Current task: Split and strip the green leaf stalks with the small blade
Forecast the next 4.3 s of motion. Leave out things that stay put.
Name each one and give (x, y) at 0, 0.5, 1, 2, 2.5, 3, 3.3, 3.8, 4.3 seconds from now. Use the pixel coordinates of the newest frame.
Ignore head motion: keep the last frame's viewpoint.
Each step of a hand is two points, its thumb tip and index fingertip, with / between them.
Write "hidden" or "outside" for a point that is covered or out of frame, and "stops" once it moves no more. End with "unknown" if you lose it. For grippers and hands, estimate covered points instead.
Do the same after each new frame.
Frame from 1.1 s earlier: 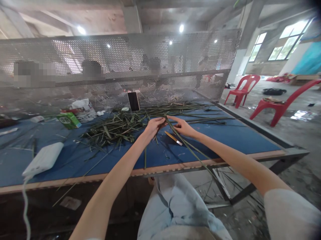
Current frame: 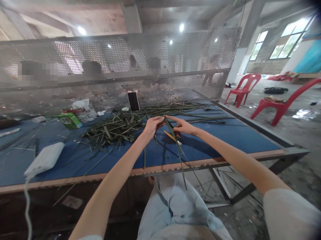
long green leaf strip: (166, 119) (168, 123) (170, 123) (166, 125) (166, 124) (166, 123) (166, 123) (169, 126) (170, 124)
left hand: (166, 117)/(166, 118) (168, 120)/(168, 121) (170, 123)/(170, 125) (167, 127)/(168, 129) (165, 125)/(168, 123) (166, 124)/(168, 123) (168, 125)/(170, 122) (172, 125)/(171, 128) (170, 122)/(169, 125)
right hand: (173, 130)/(166, 116) (171, 126)/(169, 122) (170, 122)/(172, 122) (171, 119)/(167, 124) (166, 125)/(170, 125) (169, 124)/(168, 124) (170, 123)/(170, 123) (171, 125)/(174, 127) (183, 108)/(179, 112)

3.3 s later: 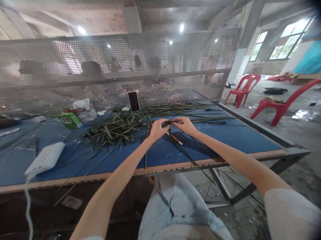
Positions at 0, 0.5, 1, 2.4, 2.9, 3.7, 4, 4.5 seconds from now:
right hand: (171, 123)/(170, 123) (172, 125)/(175, 127) (184, 108)/(179, 112) (172, 121)/(172, 123) (174, 117)/(177, 122) (176, 120)/(173, 117) (181, 113)/(178, 113) (172, 119)/(173, 119)

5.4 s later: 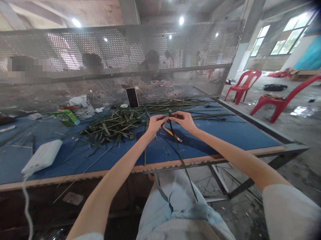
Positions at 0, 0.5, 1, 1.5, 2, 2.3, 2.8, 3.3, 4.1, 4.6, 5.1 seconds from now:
right hand: (170, 118)/(170, 117) (171, 116)/(172, 121) (170, 121)/(170, 125) (169, 122)/(170, 113) (171, 123)/(166, 113) (171, 123)/(166, 112) (171, 124)/(164, 115) (172, 125)/(164, 118) (170, 118)/(173, 123) (170, 119)/(174, 124) (169, 121)/(173, 126)

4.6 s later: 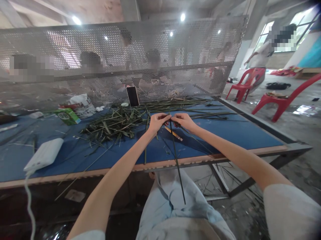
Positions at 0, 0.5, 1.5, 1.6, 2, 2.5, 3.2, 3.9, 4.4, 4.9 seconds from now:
left hand: (173, 115)/(170, 118) (172, 115)/(170, 118) (170, 113)/(168, 113) (171, 114)/(169, 115) (171, 117)/(173, 116) (170, 112)/(168, 117) (169, 112)/(168, 116) (167, 112)/(166, 117) (163, 110)/(162, 115) (171, 118)/(168, 122)
right hand: (170, 118)/(175, 123) (169, 120)/(174, 124) (172, 116)/(170, 117) (173, 116)/(171, 117) (172, 115)/(174, 117) (172, 114)/(172, 119) (171, 114)/(170, 121) (172, 118)/(172, 116) (175, 116)/(174, 106) (173, 120)/(170, 120)

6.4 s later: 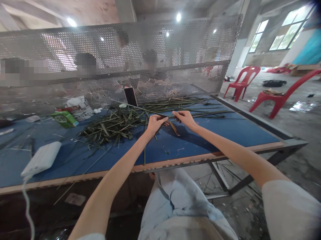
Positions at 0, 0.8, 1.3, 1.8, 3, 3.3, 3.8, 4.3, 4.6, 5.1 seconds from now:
right hand: (172, 111)/(175, 120) (169, 118)/(169, 120) (172, 115)/(172, 117) (171, 115)/(170, 117) (172, 116)/(177, 118) (170, 115)/(175, 120) (170, 117)/(168, 115) (170, 121)/(165, 112) stops

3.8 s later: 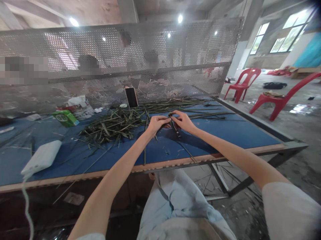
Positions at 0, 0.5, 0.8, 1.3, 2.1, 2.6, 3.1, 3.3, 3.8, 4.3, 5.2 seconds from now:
left hand: (173, 120)/(171, 121) (170, 116)/(168, 118) (170, 115)/(168, 117) (169, 116)/(167, 118) (169, 114)/(167, 117) (167, 112)/(166, 116) (165, 109)/(169, 117) (162, 107)/(168, 117) (169, 114)/(168, 118) stops
right hand: (170, 117)/(169, 116) (171, 122)/(166, 112) (171, 121)/(166, 112) (173, 123)/(166, 114) (172, 122)/(165, 114) (170, 122)/(165, 113) (169, 120)/(168, 117) (170, 119)/(167, 116) (169, 119)/(168, 118) (171, 121)/(168, 122) (169, 122)/(172, 126)

